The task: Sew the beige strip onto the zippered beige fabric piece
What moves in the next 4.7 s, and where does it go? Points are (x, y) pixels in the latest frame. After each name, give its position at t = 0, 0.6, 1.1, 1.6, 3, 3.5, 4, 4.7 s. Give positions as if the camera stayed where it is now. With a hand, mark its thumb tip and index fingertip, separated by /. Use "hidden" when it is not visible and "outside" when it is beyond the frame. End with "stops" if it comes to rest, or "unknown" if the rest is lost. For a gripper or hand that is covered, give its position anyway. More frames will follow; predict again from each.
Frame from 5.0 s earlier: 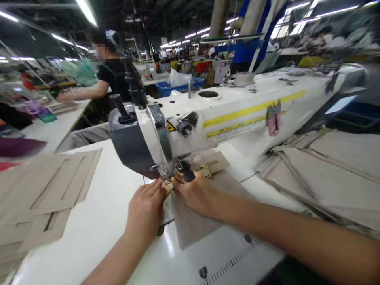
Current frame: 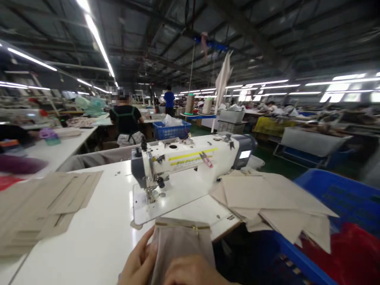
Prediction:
zippered beige fabric piece: (183, 252) (159, 282) outside outside (177, 225) (175, 222) (175, 226) (175, 228)
slotted beige strip: (78, 191) (78, 191) (78, 191) (78, 191) (78, 191) (64, 203) (111, 232) (133, 231)
right hand: outside (171, 258)/(168, 256) (179, 264)/(180, 267) (182, 246)/(184, 255) (180, 194)/(184, 196) (157, 230)/(152, 213) (159, 226)/(152, 213) (160, 225)/(152, 210)

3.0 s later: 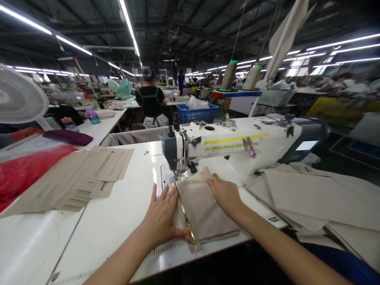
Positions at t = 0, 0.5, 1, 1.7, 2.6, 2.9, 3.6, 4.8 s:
zippered beige fabric piece: (205, 210) (203, 206) (202, 210) (204, 213) (209, 218) (208, 214) (209, 215) (204, 195)
slotted beige strip: (118, 165) (105, 172) (146, 206) (166, 210) (189, 217) (193, 209) (197, 203) (183, 189)
left hand: (195, 241)/(180, 191) (136, 182)/(127, 170) (167, 248)/(159, 204) (153, 212)/(166, 200) (174, 206)/(182, 198) (175, 205)/(182, 196) (173, 207)/(182, 196) (176, 188)/(183, 185)
right hand: (209, 179)/(212, 181) (185, 209)/(179, 193) (186, 206)/(178, 193) (187, 206)/(180, 190) (191, 214)/(181, 195) (185, 209)/(178, 191) (187, 211)/(184, 188) (191, 198)/(181, 183)

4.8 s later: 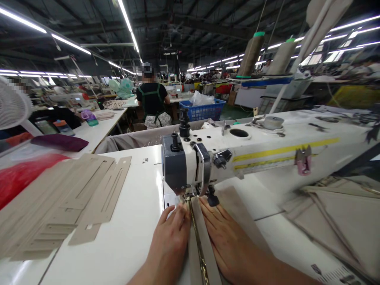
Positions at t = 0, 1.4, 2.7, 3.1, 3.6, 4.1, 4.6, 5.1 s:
zippered beige fabric piece: (229, 234) (222, 210) (222, 206) (221, 202) (219, 202) (220, 200) (221, 205) (221, 200)
slotted beige strip: (199, 241) (195, 222) (193, 204) (189, 202) (185, 197) (189, 203) (192, 207) (191, 201)
left hand: (186, 223)/(194, 212) (185, 215)/(192, 209) (182, 218)/(192, 215) (178, 219)/(187, 212) (195, 241)/(201, 223) (199, 241)/(202, 235) (188, 236)/(196, 228) (189, 225)/(196, 218)
right hand: (208, 236)/(192, 209) (195, 208)/(188, 200) (200, 232)/(193, 231) (193, 220)/(192, 214) (194, 201)/(193, 204) unknown

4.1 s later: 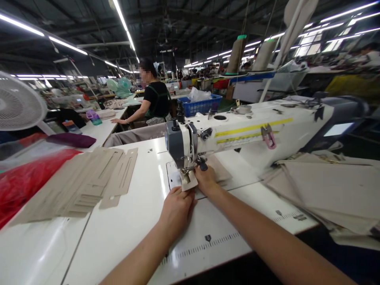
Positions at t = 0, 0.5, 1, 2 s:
left hand: (195, 200)/(197, 197) (187, 196)/(193, 192) (188, 189)/(193, 186) (185, 181)/(188, 184)

